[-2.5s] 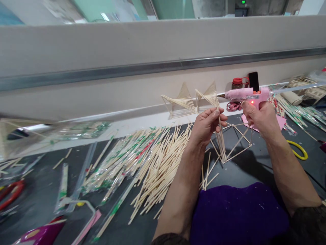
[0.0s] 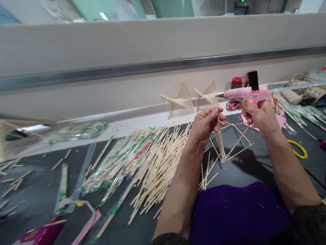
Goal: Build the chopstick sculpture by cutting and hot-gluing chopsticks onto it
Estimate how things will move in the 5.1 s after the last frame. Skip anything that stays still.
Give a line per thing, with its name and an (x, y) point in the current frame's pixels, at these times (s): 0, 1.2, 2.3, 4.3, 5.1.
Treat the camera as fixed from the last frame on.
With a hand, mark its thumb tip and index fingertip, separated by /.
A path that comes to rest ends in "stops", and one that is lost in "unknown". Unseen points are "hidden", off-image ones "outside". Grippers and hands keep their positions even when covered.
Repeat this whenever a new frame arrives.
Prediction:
pink hot glue gun: (249, 95) (250, 95) (250, 94) (249, 95) (234, 109)
single wooden chopstick: (219, 120) (219, 121) (217, 120) (218, 121) (167, 109)
left hand: (221, 109)/(222, 111) (222, 109)/(222, 111) (220, 108)/(220, 111) (221, 110)/(222, 112) (150, 103)/(149, 92)
right hand: (242, 99)/(244, 110) (241, 99)/(242, 108) (246, 99)/(242, 105) (239, 100)/(244, 111) (228, 115)/(237, 126)

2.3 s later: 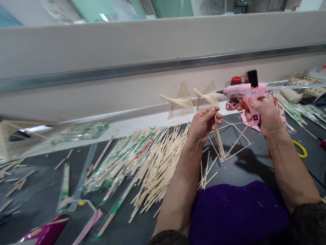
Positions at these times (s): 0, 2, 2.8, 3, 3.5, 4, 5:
pink hot glue gun: (248, 93) (246, 94) (232, 108) (229, 109) (228, 111) stops
single wooden chopstick: (215, 120) (216, 120) (166, 108) stops
left hand: (218, 108)/(218, 110) (219, 109)/(220, 111) (149, 103)/(148, 92) (150, 101)/(150, 92) (147, 100)/(146, 91) (149, 97)/(151, 91) (150, 98)/(152, 92)
right hand: (244, 98)/(240, 104) (237, 99)/(243, 110) (226, 114)/(235, 125) (223, 116)/(234, 125) (222, 119)/(237, 127) stops

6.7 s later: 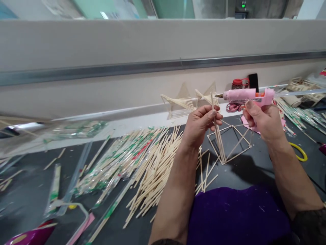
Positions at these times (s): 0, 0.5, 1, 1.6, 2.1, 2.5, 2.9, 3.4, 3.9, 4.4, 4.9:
pink hot glue gun: (251, 96) (251, 96) (250, 97) (250, 95) (258, 91) (285, 116) (275, 125) (275, 124) (276, 126) stops
single wooden chopstick: (214, 118) (218, 121) (217, 121) (217, 121) (212, 111) (218, 117) (224, 120) (224, 119) (218, 116) (211, 112) (227, 118)
left hand: (219, 110)/(218, 110) (223, 113)/(222, 112) (222, 112)/(221, 111) (222, 113)/(222, 112) (218, 105)/(215, 104) (224, 107)/(221, 107) (229, 109)/(226, 109) (231, 110)/(227, 110) (220, 105)/(220, 107) (212, 102)/(212, 105) (231, 110)/(226, 110)
right hand: (244, 101)/(248, 116) (246, 100)/(251, 119) (244, 101)/(251, 120) (246, 99)/(248, 115) (259, 88)/(256, 98) (287, 107)/(284, 114) (278, 119)/(279, 122) (279, 124)/(280, 125) (285, 135)/(282, 135) (283, 138)/(282, 137) (233, 131)/(234, 131)

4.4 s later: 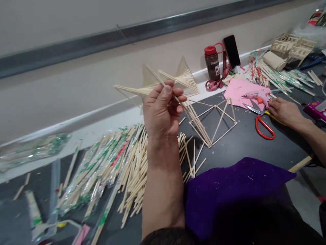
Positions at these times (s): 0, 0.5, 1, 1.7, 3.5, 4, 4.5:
single wooden chopstick: (172, 93) (192, 97) (188, 96) (209, 114) (205, 120) (204, 120) (201, 122)
left hand: (169, 80)/(169, 84) (191, 86)/(189, 88) (187, 85)/(187, 89) (180, 108)/(173, 91) (191, 103)/(185, 94) stops
right hand: (268, 108)/(268, 107) (204, 113)/(206, 112) (194, 107)/(199, 112) (204, 106)/(204, 111) (203, 114)/(201, 114) (203, 116)/(199, 113) (201, 116)/(199, 117)

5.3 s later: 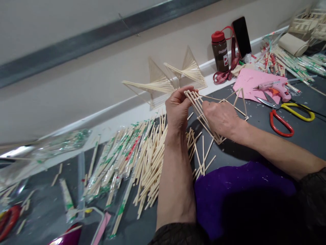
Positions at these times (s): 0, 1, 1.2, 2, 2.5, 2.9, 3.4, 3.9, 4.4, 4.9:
unfinished chopstick frame sculpture: (218, 115) (218, 115) (218, 115) (218, 115) (218, 115) (218, 115) (225, 116) stops
left hand: (196, 96)/(192, 89) (179, 95)/(180, 103) (202, 102)/(198, 113) (203, 101)/(201, 108) (204, 102)/(204, 107) (203, 101)/(204, 107) (208, 101)/(207, 107) (213, 100)/(211, 107) (214, 100)/(212, 106) (214, 100)/(213, 104)
right hand: (210, 110)/(207, 111) (210, 112)/(208, 111) (207, 114)/(206, 111) (208, 111)/(205, 110) (211, 82)/(210, 86) (202, 92)/(200, 96) (203, 90)/(207, 96) (203, 88)/(207, 96) (202, 91)/(208, 96) (202, 90)/(211, 97)

